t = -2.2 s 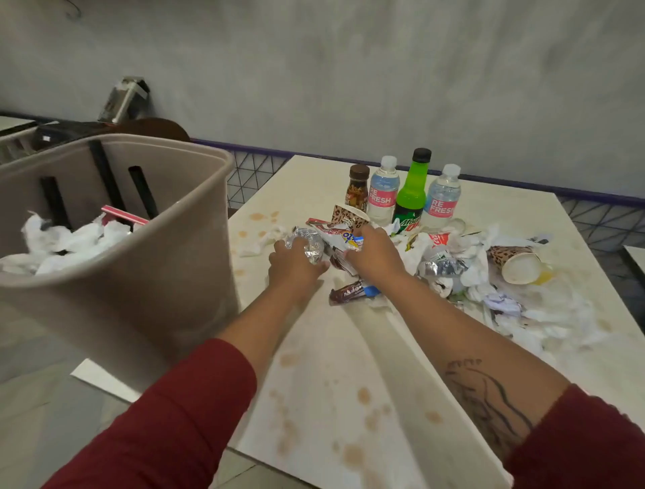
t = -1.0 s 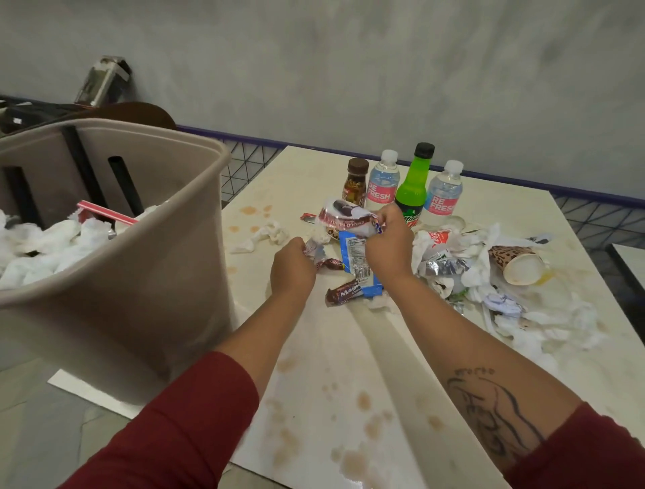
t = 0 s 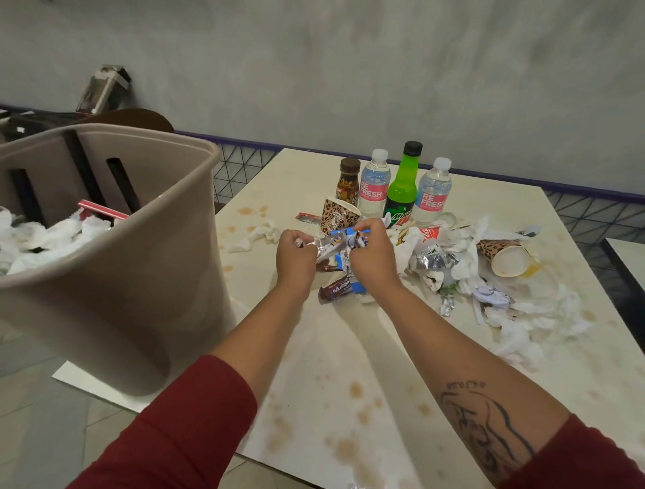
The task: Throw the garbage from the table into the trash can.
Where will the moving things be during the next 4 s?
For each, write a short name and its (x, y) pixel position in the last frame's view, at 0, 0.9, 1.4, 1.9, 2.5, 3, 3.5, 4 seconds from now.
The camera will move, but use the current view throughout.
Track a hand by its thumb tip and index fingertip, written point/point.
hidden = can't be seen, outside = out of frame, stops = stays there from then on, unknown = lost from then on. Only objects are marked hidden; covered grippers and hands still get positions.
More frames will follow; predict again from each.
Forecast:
crumpled silver foil wrapper: (319, 246) hidden hidden hidden (293, 231) (309, 225) (339, 214) (56, 108)
blue snack wrapper: (348, 247) (346, 243) (351, 250) (351, 247) (348, 246) (348, 227) (329, 264) (329, 264)
brown and white snack wrapper: (360, 238) (359, 246) (375, 258) (360, 259) (356, 260) hidden hidden hidden
maroon Magic wrapper: (336, 289) (336, 289) (336, 289) (336, 289) (349, 259) (430, 192) (385, 206) (99, 65)
small brown candy wrapper: (326, 266) (326, 266) (326, 266) (326, 266) (326, 266) (403, 253) (378, 235) (120, 116)
small twisted white tissue: (255, 237) (255, 237) (240, 249) hidden hidden hidden hidden hidden
left hand: (310, 252)/(310, 241) (303, 211)/(297, 235) (270, 234)/(263, 219) (300, 214)/(292, 216) (296, 235)/(306, 228) (360, 239)/(363, 252) (372, 189)/(363, 228) (23, 6)/outside
right hand: (359, 252)/(353, 235) (334, 239)/(348, 248) (352, 246)/(365, 266) (345, 264)/(359, 267) (359, 259)/(354, 254) (428, 191)/(419, 188) (403, 167)/(395, 193) (115, 34)/(132, 54)

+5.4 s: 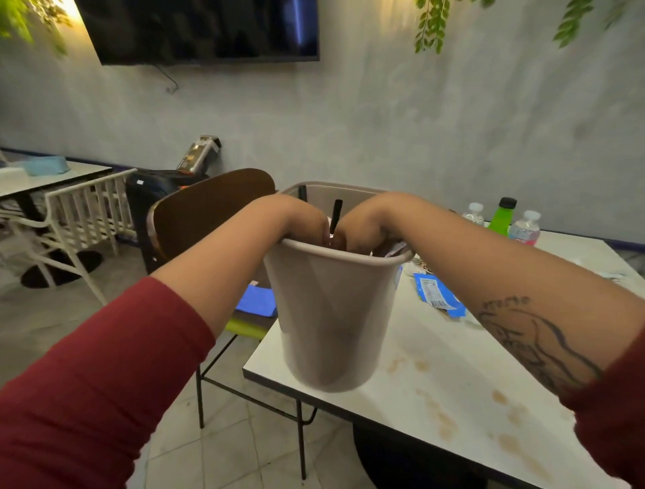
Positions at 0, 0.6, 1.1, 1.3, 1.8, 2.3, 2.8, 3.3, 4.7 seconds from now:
blue snack wrapper: (438, 294) (438, 294) (438, 294) (438, 294) (438, 294) (438, 294) (438, 294) (438, 294) (461, 289)
maroon Magic wrapper: (337, 240) (331, 225) (334, 228) (329, 240) (326, 239) (338, 237) stops
left hand: (320, 253)/(325, 256) (332, 222)/(324, 226) (326, 219)/(331, 225) (322, 241)/(328, 246) (326, 227)/(316, 233) (395, 158)/(385, 167) (511, 209)/(501, 214) (461, 280)/(455, 275) (425, 268)/(416, 262)
right hand: (348, 271)/(337, 269) (355, 213)/(336, 197) (387, 242)/(378, 231) (352, 255)/(341, 250) (349, 279)/(347, 270) (414, 165)/(405, 165) (505, 232)/(505, 228) (486, 297)/(479, 278) (477, 289)/(469, 288)

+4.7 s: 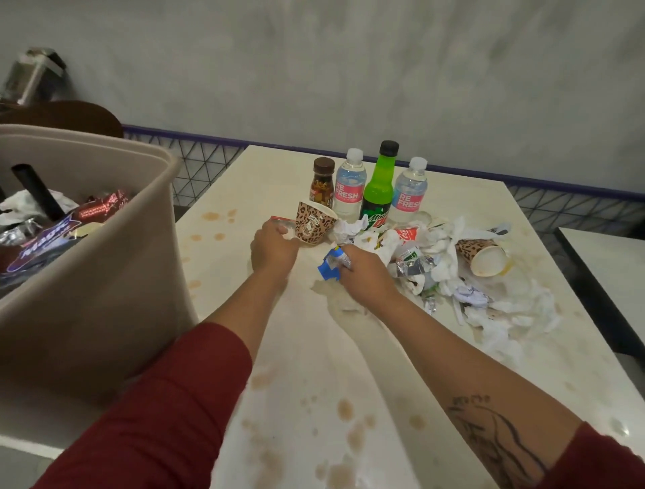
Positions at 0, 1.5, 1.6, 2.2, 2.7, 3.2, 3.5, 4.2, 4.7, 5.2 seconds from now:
blue snack wrapper: (333, 263) (375, 263) (372, 260) (329, 183) outside outside outside outside stops
small red sachet: (282, 222) (293, 228) (281, 220) (305, 136) (61, 3) hidden hidden hidden hidden hidden
left hand: (292, 239)/(284, 231) (281, 240)/(275, 229) (272, 234)/(265, 225) (296, 138)/(284, 165) outside outside outside outside (194, 92)/(204, 102) (369, 233)/(359, 223)
right hand: (345, 265)/(338, 263) (376, 270)/(366, 249) (372, 268)/(362, 244) (305, 200)/(309, 155) outside/(5, 54) outside/(39, 190) (2, 272)/(17, 252) (31, 220)/(31, 218) (221, 130)/(218, 131) (380, 242)/(380, 242)

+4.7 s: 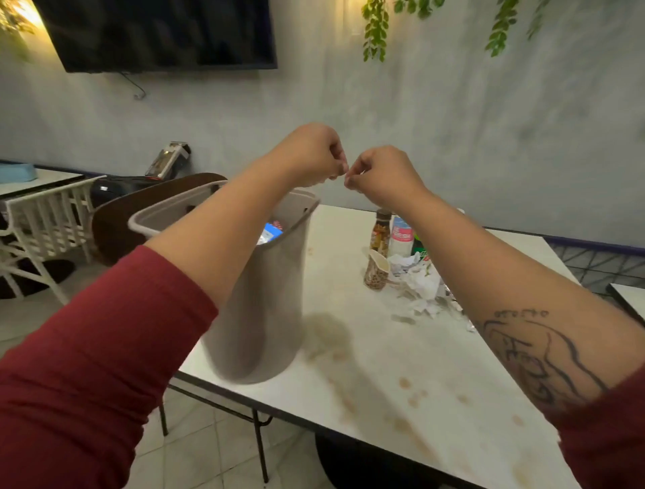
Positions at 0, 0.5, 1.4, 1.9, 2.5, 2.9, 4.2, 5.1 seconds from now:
leopard-print paper cup: (377, 270) (377, 270) (389, 277) (412, 256) (424, 256) (411, 191) (223, 239) (263, 231)
leopard-print paper cup: (515, 282) (515, 282) (515, 282) (506, 278) (506, 254) (455, 185) (259, 241) (259, 234)
left hand: (342, 163)/(346, 167) (421, 249)/(413, 244) (388, 274)/(379, 278) (412, 258)/(401, 260) (423, 254)/(411, 252) (406, 187)/(395, 188) (212, 243)/(217, 242) (322, 161)/(330, 161)
right hand: (345, 181)/(345, 181) (428, 259)/(428, 258) (469, 272)/(463, 271) (497, 279)/(507, 266) (511, 264)/(508, 246) (450, 187)/(455, 174) (267, 246)/(267, 236) (346, 181)/(334, 178)

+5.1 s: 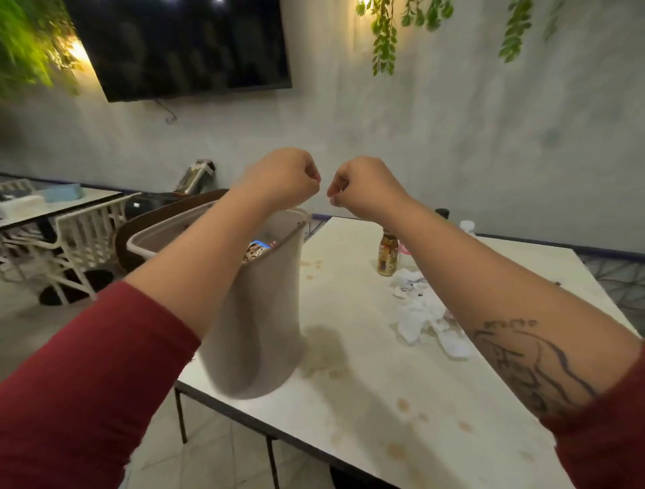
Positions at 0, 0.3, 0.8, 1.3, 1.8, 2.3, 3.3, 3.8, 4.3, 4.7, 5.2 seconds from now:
wad of white tissues: hidden hidden (552, 366) (548, 345) (540, 358) (530, 353) (423, 327) (438, 326) (444, 312) (432, 309) (349, 226)
left hand: (310, 179)/(320, 179) (391, 198)/(400, 197) (459, 270)/(456, 272) (487, 330)/(487, 331) (505, 351)/(504, 341) (537, 320)/(532, 324) (412, 322)/(421, 333) (432, 339)/(416, 322) (432, 324)/(435, 330) (431, 323)/(425, 317) (337, 218)/(331, 233)
right hand: (336, 198)/(326, 195) (412, 214)/(400, 214) (499, 275)/(486, 275) (536, 348)/(530, 338) (559, 362)/(536, 357) (524, 341)/(525, 333) (445, 347)/(440, 326) (466, 310)/(464, 317) (454, 299)/(440, 298) (420, 289)/(416, 295) (334, 177)/(343, 215)

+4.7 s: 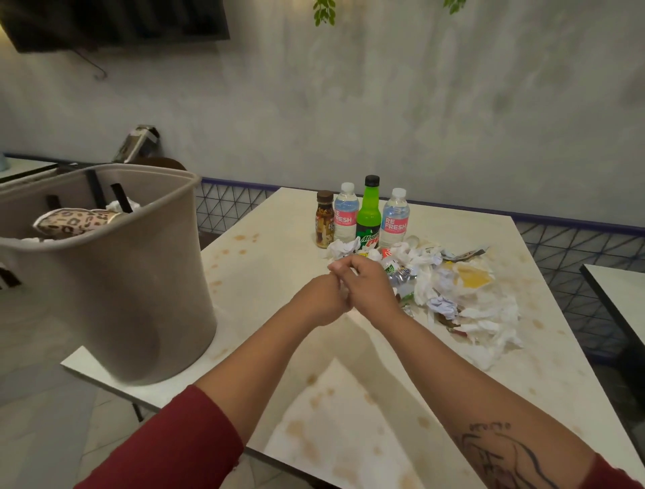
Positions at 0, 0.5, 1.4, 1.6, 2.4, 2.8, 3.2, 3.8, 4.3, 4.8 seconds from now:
wad of white tissues: (344, 282) (226, 192) (107, 215) stops
crumpled white tissue: hidden hidden hidden hidden (360, 280) (373, 263) (373, 264) (370, 246) (361, 253) (356, 269)
silver and green foil wrapper: (400, 278) (400, 278) (400, 278) (400, 278) (400, 278) (390, 272) (384, 279) (391, 272) (390, 271) (385, 265)
left hand: (345, 297)/(344, 290) (222, 183)/(221, 201) (93, 148)/(115, 155) (157, 130)/(171, 138) (367, 248)/(365, 252) (370, 274)/(363, 256) (371, 281)/(365, 265) (362, 249)/(359, 254) (342, 256)/(357, 242) (349, 263)/(346, 256)
right hand: (334, 261)/(329, 268) (209, 133)/(226, 179) (134, 140)/(118, 151) (195, 130)/(180, 141) (395, 237)/(397, 248) (385, 277)/(387, 264) (383, 281)/(385, 279) (403, 267)/(409, 268) (407, 275)/(385, 265) (366, 284)/(395, 284)

